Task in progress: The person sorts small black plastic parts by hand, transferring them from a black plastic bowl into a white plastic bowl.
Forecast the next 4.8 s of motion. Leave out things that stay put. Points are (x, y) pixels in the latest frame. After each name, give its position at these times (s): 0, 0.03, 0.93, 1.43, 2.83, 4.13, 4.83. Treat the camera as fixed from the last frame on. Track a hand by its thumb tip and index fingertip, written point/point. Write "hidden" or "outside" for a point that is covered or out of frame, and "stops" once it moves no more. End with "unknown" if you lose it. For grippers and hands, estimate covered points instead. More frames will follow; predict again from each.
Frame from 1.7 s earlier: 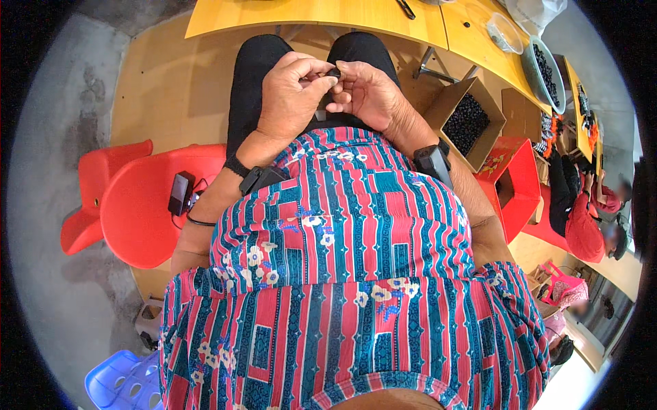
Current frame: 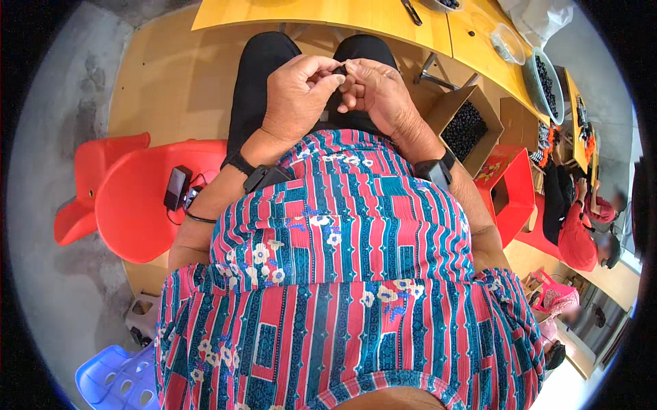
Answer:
right hand: (352, 64)/(343, 76) (351, 64)/(342, 76) (350, 73)/(350, 65) (351, 75)/(354, 68) (353, 72)/(343, 79) stops

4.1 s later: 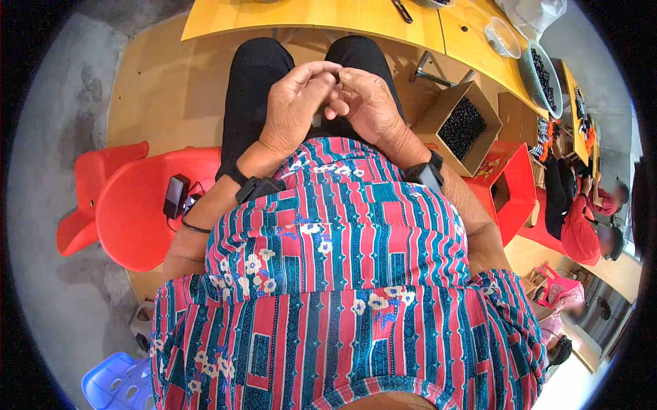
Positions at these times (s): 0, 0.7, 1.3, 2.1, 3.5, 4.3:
small black plastic part: (337, 76) (334, 72) (332, 75) hidden hidden (321, 60)
left hand: (329, 77)/(339, 74) (330, 79)/(331, 72) (328, 83)/(329, 74) (332, 60)/(349, 74) (331, 84)/(351, 74) (300, 41)/(326, 43)
right hand: (346, 71)/(334, 86) (350, 64)/(335, 83) (344, 69)/(331, 83) (311, 107)/(312, 96) (318, 104)/(325, 95) (318, 66)/(317, 64)

